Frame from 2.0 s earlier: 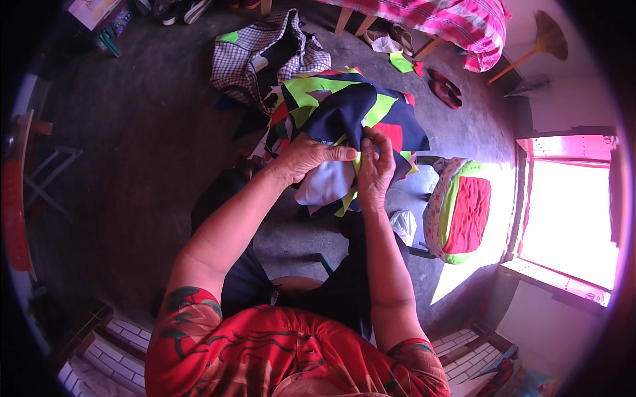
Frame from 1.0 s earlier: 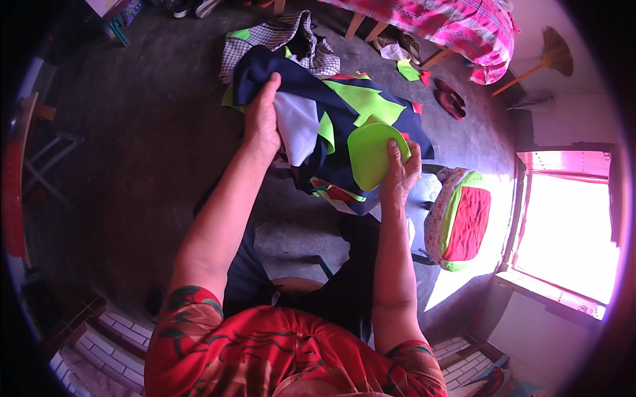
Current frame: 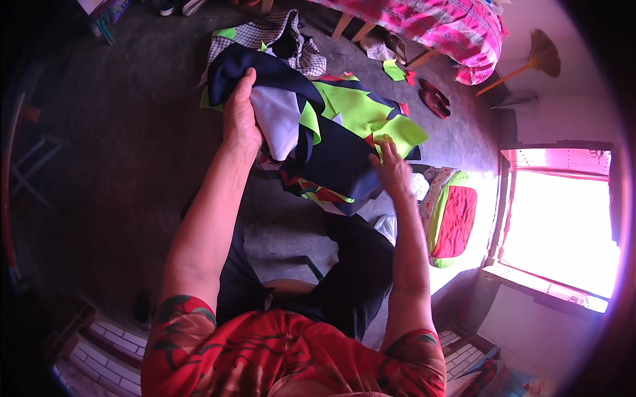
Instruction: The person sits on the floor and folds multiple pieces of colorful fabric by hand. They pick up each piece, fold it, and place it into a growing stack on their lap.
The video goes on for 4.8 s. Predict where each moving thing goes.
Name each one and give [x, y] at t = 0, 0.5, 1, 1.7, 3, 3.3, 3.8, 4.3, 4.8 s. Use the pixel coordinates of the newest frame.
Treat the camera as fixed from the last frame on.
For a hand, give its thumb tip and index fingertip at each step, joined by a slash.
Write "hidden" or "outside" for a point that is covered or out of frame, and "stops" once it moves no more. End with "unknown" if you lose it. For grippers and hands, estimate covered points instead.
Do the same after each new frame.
bunch of green, blue and dark fabric scraps: [243, 100] [244, 100] [268, 106] [296, 119] [236, 92] [232, 92] [232, 91] [214, 92] [207, 93]
navy fabric piece: [261, 73] [263, 74] [292, 76] [335, 104] [363, 131] [361, 130] [359, 132] [370, 71] [340, 88]
pale lavender fabric piece: [276, 121] [275, 122] [294, 134] [314, 167] [274, 112] [274, 112] [276, 111] [259, 102] [254, 97]
right hand: [382, 152]/[387, 142] [363, 158]/[373, 142] [365, 151]/[356, 138] [349, 149]/[356, 140] [382, 142]/[378, 141] [381, 143]/[377, 138] [372, 144]/[365, 135] [382, 83]/[375, 67] [370, 98]/[379, 84]

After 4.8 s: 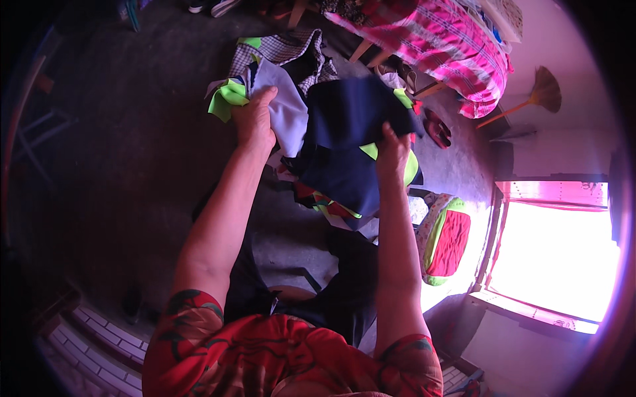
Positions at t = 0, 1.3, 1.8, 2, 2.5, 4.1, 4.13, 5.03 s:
bunch of green, blue and dark fabric scraps: [240, 98] [242, 98] [236, 97] [226, 97] [311, 110] [347, 137] stops
navy fabric piece: [360, 112] [362, 153] [405, 155] stops
pale lavender fabric piece: [283, 109] [284, 111] [281, 110] [270, 108] [338, 146] [352, 172] [352, 171] [352, 178]
left hand: [272, 89]/[260, 81] [281, 89]/[268, 83] [276, 87]/[265, 82] [267, 83]/[256, 78] [344, 135]/[341, 113] [363, 153]/[362, 141] [362, 154]/[362, 142] [357, 160]/[360, 146]
right hand: [386, 124]/[394, 112] [402, 180]/[409, 175] [344, 172]/[358, 149] [343, 172]/[358, 148] [371, 167]/[370, 155] [369, 162]/[369, 152] stops

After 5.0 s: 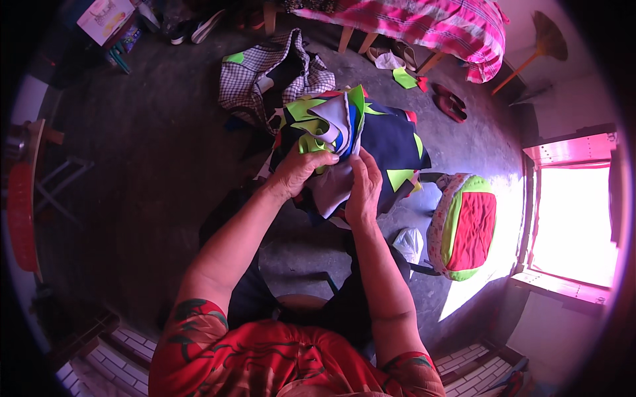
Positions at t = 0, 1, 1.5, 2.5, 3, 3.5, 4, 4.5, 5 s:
bunch of green, blue and dark fabric scraps: [323, 133] [317, 134] [310, 135] [320, 136] [316, 133] [281, 118] [246, 113] [242, 107] [237, 108]
pale lavender fabric piece: [335, 177] [335, 187] [339, 182] [351, 157] [351, 157] [363, 162] [381, 155] [368, 140] [362, 106]
left hand: [333, 156]/[337, 139] [318, 138]/[311, 118] [304, 126]/[295, 115] [334, 149]/[329, 136] [330, 148]/[325, 131] [279, 112]/[269, 101] [239, 103]/[231, 97] [233, 100]/[227, 97] [228, 101]/[223, 97]
right hand: [354, 155]/[352, 146] [365, 157]/[361, 148] [371, 155]/[379, 144] [329, 167]/[331, 158] [335, 166]/[332, 157] [391, 157]/[386, 142] [410, 155]/[411, 144] [389, 136]/[399, 112] [381, 116]/[391, 97]

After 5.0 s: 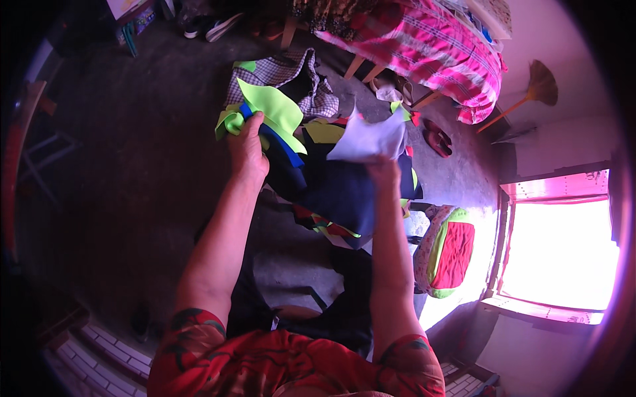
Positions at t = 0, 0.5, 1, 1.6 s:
pale lavender fabric piece: [370, 137] [361, 148] [356, 151] [365, 144]
right hand: [386, 148]/[396, 132] [374, 156]/[387, 147] [370, 159]/[381, 147] [336, 156]/[344, 153]

